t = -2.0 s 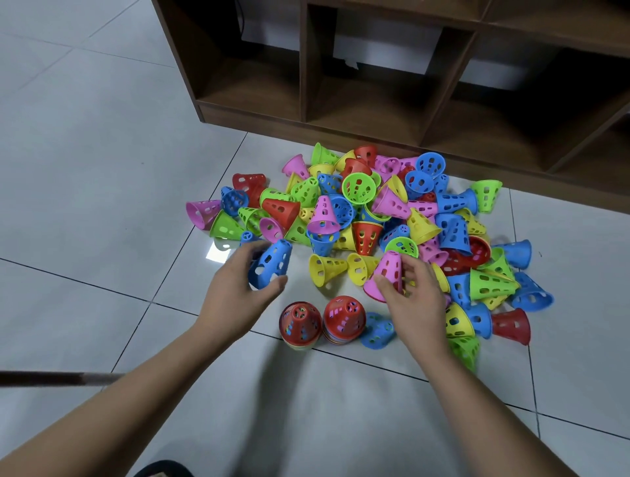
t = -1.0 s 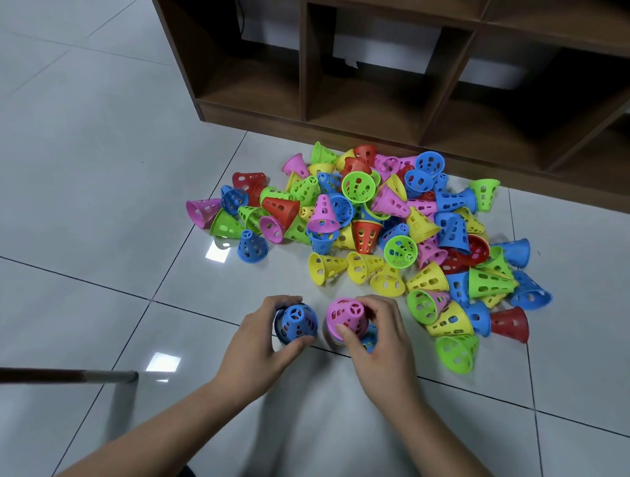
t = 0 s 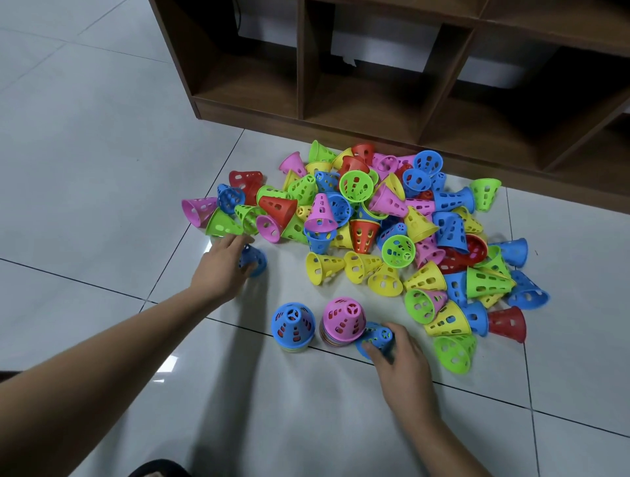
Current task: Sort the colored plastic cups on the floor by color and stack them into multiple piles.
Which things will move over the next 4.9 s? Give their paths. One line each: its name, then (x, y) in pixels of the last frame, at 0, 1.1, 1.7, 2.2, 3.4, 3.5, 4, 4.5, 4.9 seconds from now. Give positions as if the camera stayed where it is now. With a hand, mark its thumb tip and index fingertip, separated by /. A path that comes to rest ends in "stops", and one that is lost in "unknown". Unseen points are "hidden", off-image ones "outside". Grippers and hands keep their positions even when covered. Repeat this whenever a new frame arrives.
stack of nested colored cups: (293, 331) (293, 331) (293, 331) (293, 331) (293, 331) (293, 331) (293, 331) (302, 331) (333, 337)
stack of nested colored cups: (342, 326) (342, 326) (342, 326) (342, 326) (342, 326) (342, 326) (342, 326) (348, 325) (378, 335)
blue plastic cup: (252, 261) (292, 323) (293, 327) (293, 327) (293, 327) (293, 327) hidden hidden hidden
blue plastic cup: (375, 339) (347, 319) (343, 320) (343, 320) (343, 320) (343, 320) hidden hidden hidden
yellow plastic cup: (323, 268) (323, 268) (323, 268) (328, 269) (278, 279) (281, 290) (297, 327) (301, 325) (334, 333)
green plastic cup: hidden (371, 340) (371, 340) (374, 343) (372, 307) (362, 311) (347, 318) (348, 319) (378, 330)
left hand: (253, 266)/(250, 243) (302, 328)/(294, 307) (269, 269)/(270, 264) (317, 277)/(329, 262) (289, 282)/(283, 254) (287, 294)/(283, 266) (301, 337)/(300, 306) (318, 348)/(303, 308) (351, 360)/(337, 318)
right hand: (367, 347)/(382, 329) (342, 322)/(353, 296) (377, 333)/(381, 315) (367, 344)/(374, 330) (379, 308)/(390, 276) (362, 313)/(377, 277) (339, 330)/(352, 298) (329, 348)/(348, 295) (367, 366)/(372, 323)

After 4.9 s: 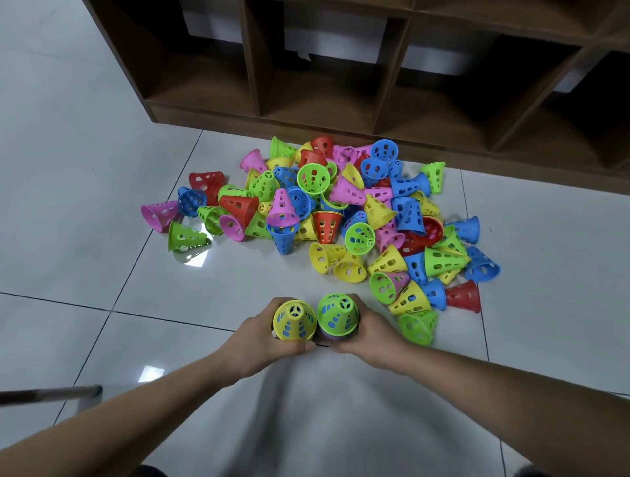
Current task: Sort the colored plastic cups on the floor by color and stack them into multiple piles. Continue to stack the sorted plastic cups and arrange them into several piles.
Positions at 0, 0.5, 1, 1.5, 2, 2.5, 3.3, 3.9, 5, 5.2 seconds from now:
stack of nested colored cups: (294, 325) (369, 351) (460, 384) (523, 336) stops
stack of nested colored cups: (338, 319) (415, 358) (517, 387) (583, 353) (583, 346) stops
yellow plastic cup: (294, 321) (376, 348) (474, 384) (542, 332) stops
green plastic cup: (338, 314) (421, 356) (526, 385) (596, 347) stops
green plastic cup: (418, 327) (418, 327) (418, 327) (418, 327) (429, 318) (396, 332) (332, 294) (340, 319) (347, 320) (347, 320)
red plastic cup: (464, 297) (464, 297) (464, 297) (464, 297) (464, 297) (466, 293) (432, 307) (400, 319) (403, 313) (403, 313)
yellow plastic cup: (326, 257) (326, 257) (326, 257) (326, 257) (326, 257) (326, 257) (326, 257) (326, 257) (293, 284) (289, 286)
blue plastic cup: (434, 294) (434, 294) (434, 294) (434, 294) (434, 294) (434, 294) (434, 294) (434, 294) (439, 309) (436, 317)
left hand: (314, 345)/(301, 307) (384, 389)/(371, 339) (485, 426)/(459, 369) (557, 364)/(513, 331) (446, 365)/(452, 333) (388, 352)/(401, 324) (348, 302)/(350, 278) (348, 332)/(350, 309) (299, 298)/(291, 277) (296, 295)/(292, 279)
right hand: (334, 349)/(336, 308) (427, 403)/(412, 347) (500, 420)/(493, 373) (553, 379)/(555, 351) (509, 407)/(512, 405) (460, 345)/(455, 312) (470, 301)/(455, 279) (393, 320)/(394, 298) (456, 338)/(455, 315) (453, 339)/(451, 312)

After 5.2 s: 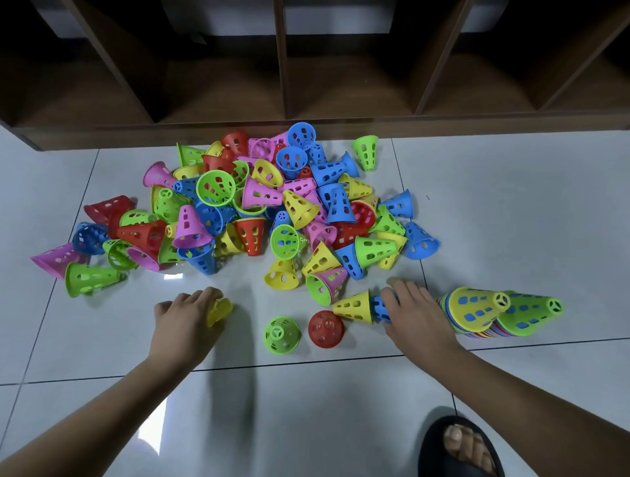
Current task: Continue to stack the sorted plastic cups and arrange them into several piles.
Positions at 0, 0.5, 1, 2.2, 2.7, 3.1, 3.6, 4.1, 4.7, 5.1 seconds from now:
yellow plastic cup: (218, 311) (261, 315) (279, 337) (282, 343) (282, 343) (282, 343) (282, 343) (282, 343) (282, 343) hidden
blue plastic cup: (381, 307) (392, 320) (334, 323) (315, 326) (315, 326) (315, 326) (315, 326) (315, 326) hidden hidden
yellow plastic cup: (282, 274) (282, 274) (282, 274) (264, 304) (255, 300) (292, 305) (298, 308) (261, 303) (256, 300) (287, 339)
yellow plastic cup: (353, 307) (353, 307) (353, 307) (368, 322) (361, 310) (357, 309) (353, 313) (326, 324) (320, 327) (320, 327)
left hand: (225, 320)/(219, 302) (277, 321)/(268, 290) (292, 348)/(287, 318) (274, 316)/(257, 304) (261, 312)/(258, 284) (278, 320)/(276, 294) (284, 312)/(310, 301) (257, 319)/(257, 289) (265, 298)/(255, 289) (296, 343)/(298, 315)
right hand: (399, 328)/(393, 300) (394, 336)/(407, 325) (326, 338)/(333, 305) (378, 344)/(370, 311) (358, 327)/(359, 292) (348, 325)/(345, 293) (345, 324)/(345, 296) (327, 337)/(330, 306) (345, 305)/(340, 286) (344, 302)/(317, 276)

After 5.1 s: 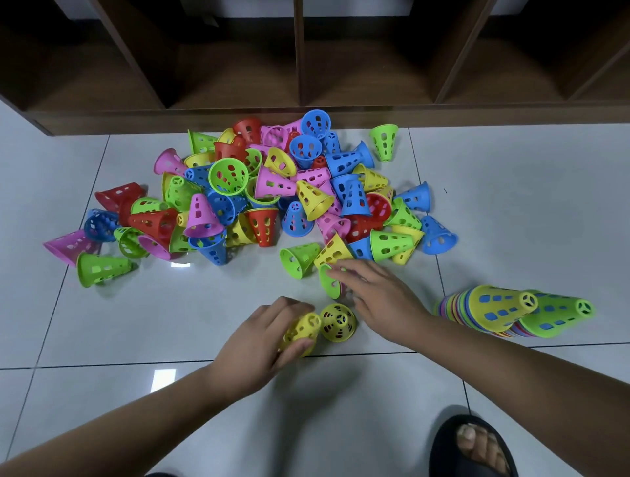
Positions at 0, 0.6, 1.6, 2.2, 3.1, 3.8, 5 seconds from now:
pink cup with green cup nested inside: (335, 280) (358, 295) (376, 313) (356, 304) (336, 325) stops
green plastic cup: (299, 260) (299, 260) (265, 282) (287, 315) (286, 336) stops
pink plastic cup: (203, 217) (203, 217) (203, 217) (203, 217) (203, 217) (208, 216) (260, 299)
yellow plastic cup: (333, 252) (333, 252) (333, 252) (333, 252) (333, 252) (332, 268) (372, 320)
left hand: (310, 337)/(311, 308) (300, 346)/(297, 317) (265, 299)/(264, 262) (296, 327)/(287, 296) (279, 292)/(271, 269) (219, 221)/(193, 209) (274, 301)/(248, 292)
right hand: (358, 296)/(331, 269) (354, 306)/(362, 274) (391, 329)/(377, 300) (340, 317)/(351, 290) (376, 283)/(365, 254) (359, 295)/(350, 283) (374, 341)/(384, 320)

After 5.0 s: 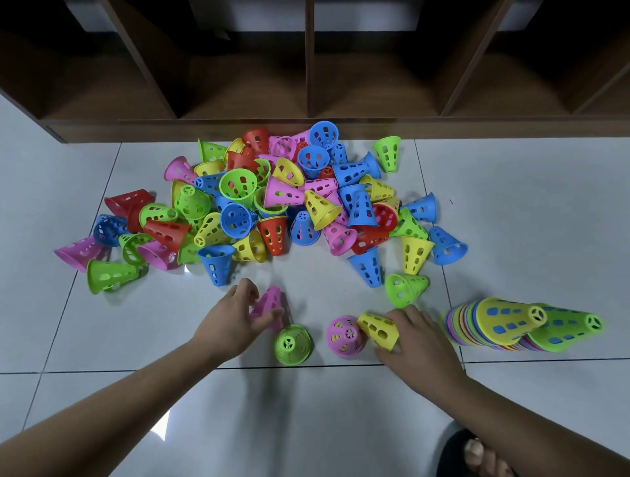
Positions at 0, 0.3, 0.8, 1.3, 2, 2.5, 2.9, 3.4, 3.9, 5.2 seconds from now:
pink plastic cup: (268, 308) (264, 312) (278, 321) (288, 344) (294, 346) (294, 346) (294, 346) (294, 346) hidden hidden
yellow plastic cup: (379, 330) (390, 320) (359, 321) (343, 337) (343, 337) (343, 337) (343, 337) (343, 337) hidden hidden
blue plastic cup: (217, 264) (217, 264) (217, 264) (217, 264) (217, 256) (228, 279) (240, 297) (252, 298) (288, 347) (289, 342)
green plastic cup: (406, 289) (406, 289) (406, 289) (406, 289) (393, 313) (393, 332) (397, 338) (377, 322) (344, 337) (343, 337)
yellow plastic cup: (250, 248) (250, 248) (250, 248) (250, 248) (250, 248) (250, 248) (250, 248) (250, 248) (250, 248) (245, 304)
blue plastic cup: (366, 267) (366, 267) (366, 267) (366, 267) (366, 267) (366, 267) (366, 267) (366, 267) (366, 267) (357, 279)
left hand: (282, 310)/(256, 300) (271, 317)/(254, 291) (286, 334)/(279, 305) (293, 358)/(293, 331) (254, 292)/(247, 271) (219, 287)/(217, 267) (235, 316)/(231, 283) (267, 309)/(251, 287) (295, 363)/(293, 332) (247, 325)/(247, 275)
right hand: (380, 351)/(390, 331) (378, 334)/(392, 325) (352, 334)/(366, 310) (379, 325)/(381, 304) (388, 321)/(390, 317) (384, 346)/(395, 305) (390, 344)/(393, 326) (370, 323)/(379, 302) (353, 344)/(357, 323) (386, 327)/(376, 290)

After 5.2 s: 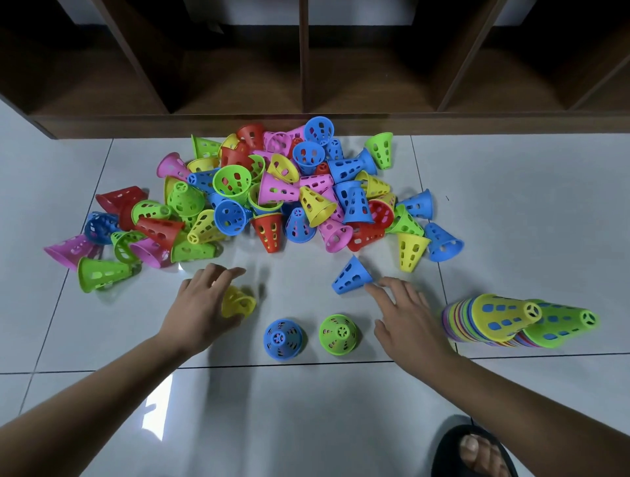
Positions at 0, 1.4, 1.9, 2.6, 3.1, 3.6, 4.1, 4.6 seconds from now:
yellow plastic cup: (236, 302) (239, 288) (244, 311) (283, 343) (309, 315) (340, 288) (352, 293) (352, 293)
blue plastic cup: (352, 276) (374, 322) (376, 316) (341, 337) (360, 313) (366, 294) stops
yellow plastic cup: (411, 251) (411, 251) (411, 251) (411, 251) (411, 251) (411, 251) (411, 251) (417, 268)
left hand: (241, 323)/(241, 272) (248, 301)/(244, 258) (250, 326)/(249, 298) (286, 358)/(294, 329) (305, 326)/(313, 303) (347, 305)/(342, 269) (395, 253)/(410, 229) (397, 264)/(426, 251)
right hand: (381, 324)/(371, 287) (398, 338)/(387, 314) (378, 325)/(380, 301) (349, 345)/(341, 325) (367, 323)/(363, 299) (377, 284)/(377, 260) (446, 234)/(453, 227) (434, 262)/(445, 253)

